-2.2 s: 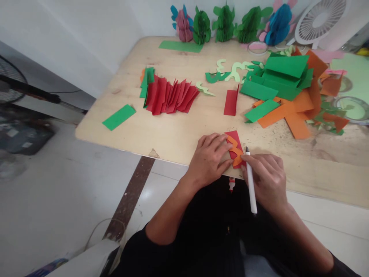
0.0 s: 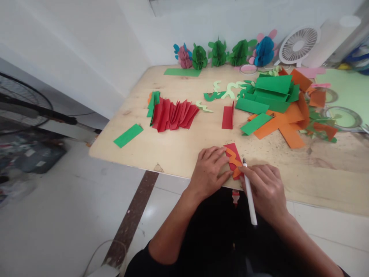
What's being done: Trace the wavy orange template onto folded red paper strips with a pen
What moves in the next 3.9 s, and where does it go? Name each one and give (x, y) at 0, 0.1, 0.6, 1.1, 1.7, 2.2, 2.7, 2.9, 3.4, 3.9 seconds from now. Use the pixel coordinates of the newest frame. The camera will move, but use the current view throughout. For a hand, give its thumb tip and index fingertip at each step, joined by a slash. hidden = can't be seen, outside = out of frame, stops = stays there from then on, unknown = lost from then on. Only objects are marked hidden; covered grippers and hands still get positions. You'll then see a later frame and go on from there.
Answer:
white pen: (250, 193) (250, 193) (250, 193) (251, 194) (262, 191) (259, 147) (252, 154) stops
right hand: (247, 176)/(238, 170) (247, 176)/(238, 170) (246, 176)/(238, 170) (245, 176)/(238, 170) (247, 174)/(241, 166) (235, 144)/(234, 146) (231, 148)/(228, 146) stops

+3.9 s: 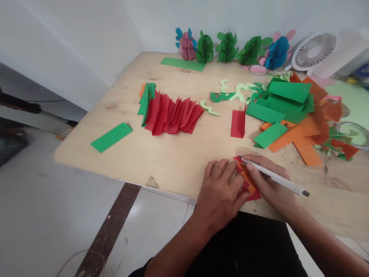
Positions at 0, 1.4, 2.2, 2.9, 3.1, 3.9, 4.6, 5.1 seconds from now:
white pen: (274, 177) (271, 169) (278, 175) (282, 181) (283, 182) (289, 191) (290, 196) (290, 189)
right hand: (248, 164)/(242, 159) (244, 163)/(241, 160) (251, 168)/(247, 166) (255, 172)/(252, 170) (256, 174)/(252, 172) (261, 179)/(258, 177) (262, 184)/(258, 182) (261, 182)/(258, 180)

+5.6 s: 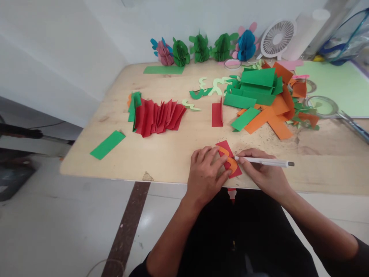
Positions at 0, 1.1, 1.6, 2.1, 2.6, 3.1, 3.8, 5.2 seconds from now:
white pen: (264, 161) (278, 171) (272, 184) (267, 186) (267, 185) (270, 184) (275, 182) (274, 179)
right hand: (240, 159)/(238, 158) (249, 165)/(247, 164) (243, 180)/(241, 179) (240, 180)/(238, 181) (241, 179)/(238, 180) (242, 177)/(240, 179) (244, 176)/(242, 178) (246, 173)/(245, 175)

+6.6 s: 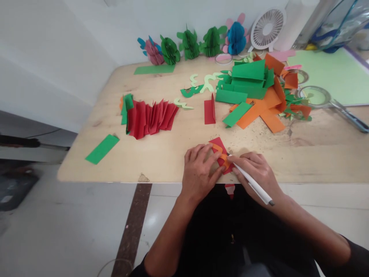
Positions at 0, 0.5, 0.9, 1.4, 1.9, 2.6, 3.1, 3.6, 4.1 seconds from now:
white pen: (251, 181) (249, 183) (249, 184) (267, 167) (259, 157) (261, 156) (262, 159) (264, 161) (266, 163)
right hand: (235, 169)/(226, 160) (234, 169)/(225, 161) (234, 170)/(226, 160) (243, 160)/(236, 155) (235, 155)/(233, 155) (237, 156)/(236, 157) (237, 157)/(237, 158) (239, 159)/(238, 161) (240, 161)/(239, 163)

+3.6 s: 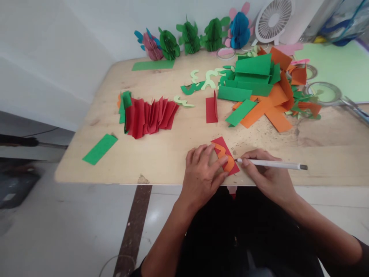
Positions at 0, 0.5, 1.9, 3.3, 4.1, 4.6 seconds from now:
white pen: (272, 164) (273, 166) (274, 171) (272, 169) (259, 182) (253, 186)
right hand: (244, 161)/(242, 163) (245, 163)/(244, 165) (245, 167)/(242, 169) (244, 163)/(241, 164) (240, 167)/(232, 161) (238, 171)/(231, 163)

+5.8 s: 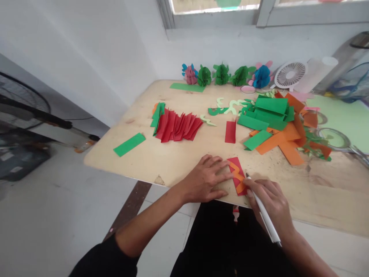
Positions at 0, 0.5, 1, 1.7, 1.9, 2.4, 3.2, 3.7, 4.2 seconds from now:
white pen: (264, 209) (263, 208) (257, 171) (256, 172) (256, 173) (257, 173) (258, 175) (263, 179) (262, 174)
left hand: (227, 196)/(233, 178) (221, 191)/(231, 178) stops
right hand: (250, 192)/(244, 183) (250, 189)/(243, 180) (234, 166)/(233, 164) (234, 165)/(233, 166) (234, 165)/(233, 166) (234, 165)/(234, 166) (237, 167)/(235, 168) (240, 170)/(239, 171) (238, 169)/(238, 172)

